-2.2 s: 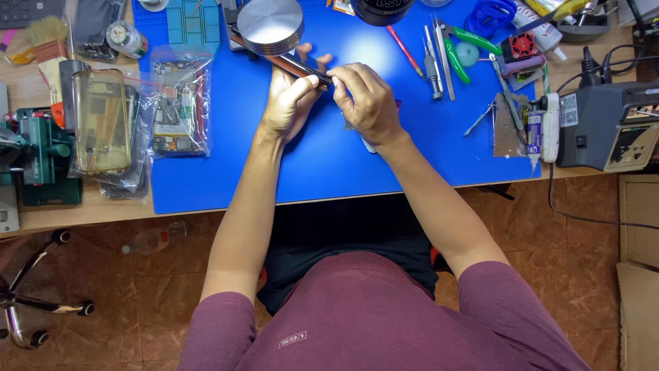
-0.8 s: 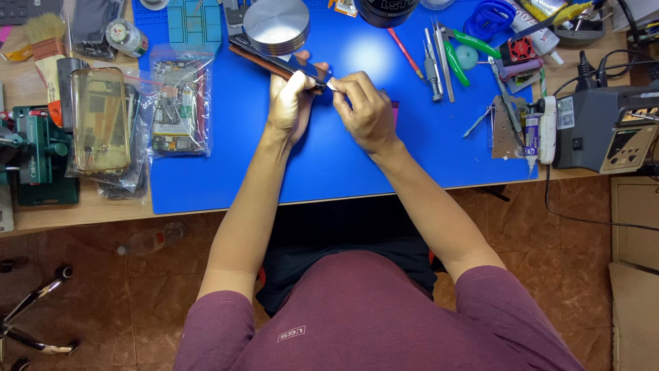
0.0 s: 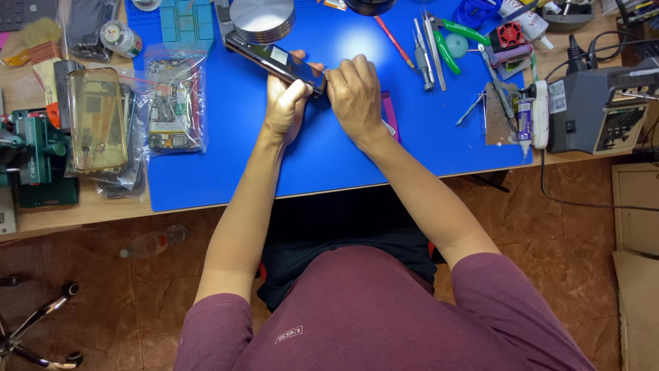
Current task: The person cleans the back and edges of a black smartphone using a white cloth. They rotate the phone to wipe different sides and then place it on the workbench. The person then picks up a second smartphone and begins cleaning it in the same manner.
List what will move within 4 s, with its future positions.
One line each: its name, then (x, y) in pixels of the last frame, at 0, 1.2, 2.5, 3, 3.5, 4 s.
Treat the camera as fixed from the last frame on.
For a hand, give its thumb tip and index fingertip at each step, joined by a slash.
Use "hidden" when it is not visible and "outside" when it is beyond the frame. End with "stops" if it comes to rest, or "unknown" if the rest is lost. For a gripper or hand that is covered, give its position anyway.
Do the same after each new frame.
black smartphone: (276, 63) (296, 68) (311, 106) stops
long flat white strip: (387, 128) (360, 119) (352, 118) (349, 120) (339, 118) (340, 118)
left hand: (308, 88)/(304, 57) (255, 81)/(279, 48) (314, 83)/(294, 54) (314, 83)/(296, 49) (310, 76)/(289, 48) (311, 78)/(288, 48)
right hand: (330, 66)/(334, 80) (352, 72)/(360, 59) (337, 84)/(340, 92) (340, 81)/(339, 97) (333, 90)/(340, 106) (334, 91)/(341, 107)

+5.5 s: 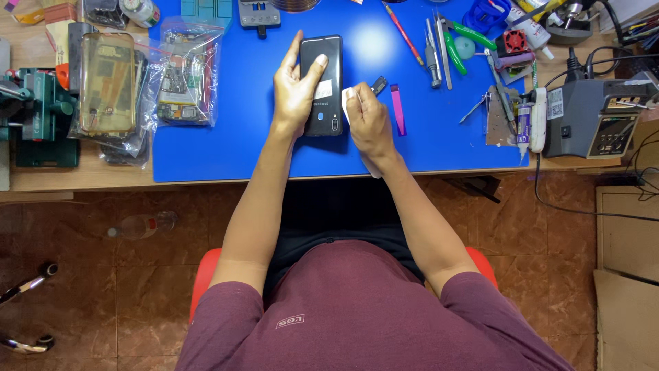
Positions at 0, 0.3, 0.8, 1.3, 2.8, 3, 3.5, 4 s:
black smartphone: (321, 87) (322, 87) (320, 83) (300, 78) (287, 86) (286, 84) (289, 79) (321, 87)
long flat white strip: (355, 126) (353, 130) (352, 127) (359, 133) (333, 150) (333, 150) (341, 147) (382, 83)
left hand: (323, 59)/(301, 32) (324, 58)/(300, 32) (318, 54)/(292, 33) (295, 66)/(316, 49) (272, 73)/(290, 60) (271, 71)/(289, 55) (272, 68)/(291, 42) (309, 72)/(331, 49)
right hand: (352, 93)/(352, 106) (351, 108)/(352, 118) (352, 119)/(353, 128) (361, 91)/(358, 99) (336, 107)/(336, 115) (334, 108)/(335, 118) (346, 102)/(341, 113) (359, 75)/(360, 64)

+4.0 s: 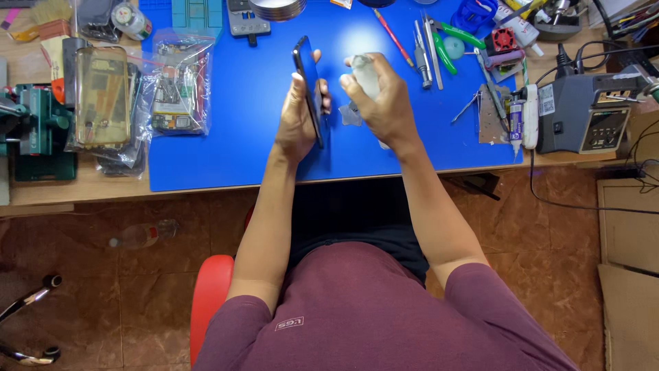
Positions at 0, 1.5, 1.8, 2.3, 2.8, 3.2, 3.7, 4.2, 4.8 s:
black smartphone: (309, 91) (299, 79) (298, 83) (298, 91) (275, 88) (268, 84) (301, 86) stops
long flat white strip: (368, 85) (339, 99) (339, 102) (336, 107) (301, 82) (294, 81) (362, 134) (359, 157) (358, 158)
left hand: (296, 76)/(318, 53) (329, 94)/(291, 58) (329, 93)/(290, 61) (319, 91)/(290, 70) (291, 80)/(269, 75) (286, 78)/(267, 77) (326, 97)/(286, 92) (334, 105)/(291, 99) (336, 105)/(294, 101)
right hand: (344, 77)/(346, 66) (324, 90)/(323, 76) (324, 93)/(322, 81) (320, 99)/(323, 87) (289, 76)/(292, 56) (284, 76)/(286, 70) (364, 99)/(347, 96) (341, 123)/(347, 142) (337, 121)/(343, 143)

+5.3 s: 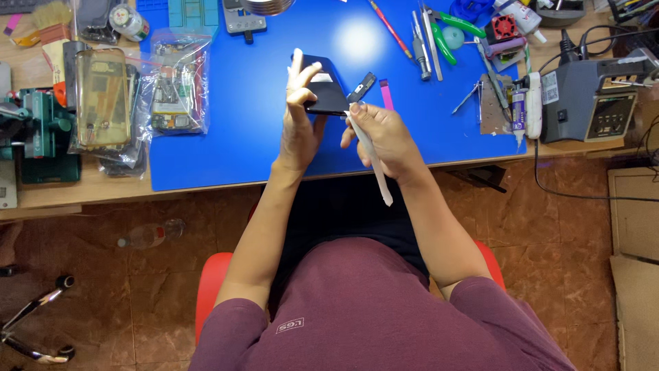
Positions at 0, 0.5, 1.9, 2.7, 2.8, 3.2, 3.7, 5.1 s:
black smartphone: (323, 86) (312, 91) (279, 105) (287, 110) stops
long flat white strip: (371, 157) (356, 127) (356, 74) (342, 95) (357, 113) (341, 104) (345, 105) (339, 101)
magenta plastic pry tool: (387, 97) (387, 97) (387, 97) (383, 126) (378, 117) stops
small black phone component: (361, 88) (361, 88) hidden (395, 78) stops
left hand: (334, 101)/(314, 102) (324, 117)/(323, 118) (329, 116)/(299, 77) (336, 131)/(311, 84) (337, 131)/(311, 84) (333, 129)/(315, 82) (339, 132)/(313, 89) (340, 133)/(318, 89)
right hand: (352, 104)/(348, 126) (348, 115)/(349, 114) (382, 83)/(391, 59) (326, 80)/(330, 83) (328, 82)/(332, 87) (329, 79)/(330, 82) stops

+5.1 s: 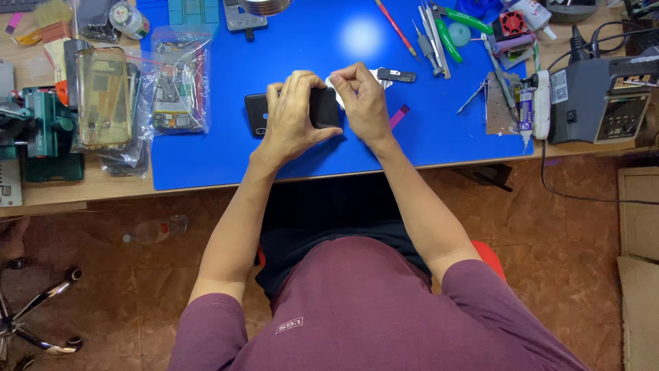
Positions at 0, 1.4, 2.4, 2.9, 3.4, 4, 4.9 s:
long flat white strip: (343, 101) (341, 108) (360, 111) (366, 107) (350, 115) (374, 124) (375, 130)
left hand: (344, 133)/(322, 89) (339, 121)/(313, 75) (337, 118)/(330, 100) (334, 119)/(321, 116) (336, 117)/(321, 119) (336, 117)/(321, 117) (335, 133)/(326, 127)
right hand: (334, 77)/(333, 80) (340, 90)/(338, 92) (356, 99)/(355, 96) (360, 108)/(359, 104) (352, 113)/(353, 109) (348, 117)/(349, 119) (355, 125)/(353, 125)

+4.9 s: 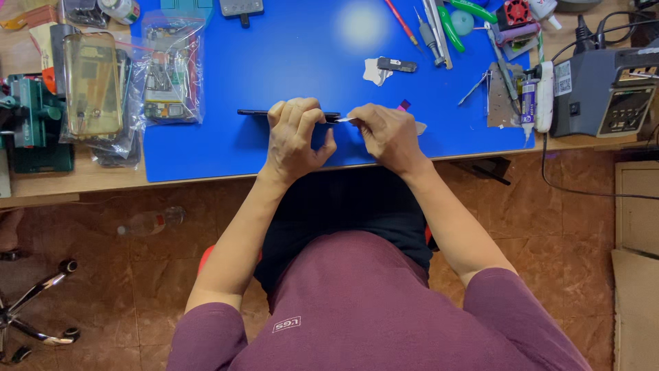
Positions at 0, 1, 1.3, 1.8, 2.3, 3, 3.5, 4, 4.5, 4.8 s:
black smartphone: (289, 114) (287, 82) (285, 60) (286, 64) (288, 64) (288, 65) stops
long flat white strip: (373, 124) (377, 103) (372, 79) (376, 82) (377, 90) (376, 85) (376, 88) (381, 85) (394, 92) (383, 90)
left hand: (332, 127)/(323, 120) (333, 78)/(324, 76) (331, 45)/(320, 42) (333, 51)/(324, 52) (322, 52)/(323, 54) (322, 63)/(322, 64) (323, 68)/(323, 63) (322, 67)/(322, 64) (338, 72)/(322, 72) (337, 80)/(323, 75)
right hand: (353, 118)/(351, 119) (347, 92)/(351, 97) (343, 55)/(347, 62) (342, 65)/(352, 70) (342, 81)/(348, 80) (345, 75)/(349, 75) (342, 79)/(353, 87) (348, 84)/(356, 89) (364, 88)/(365, 85) (354, 83)/(356, 81)

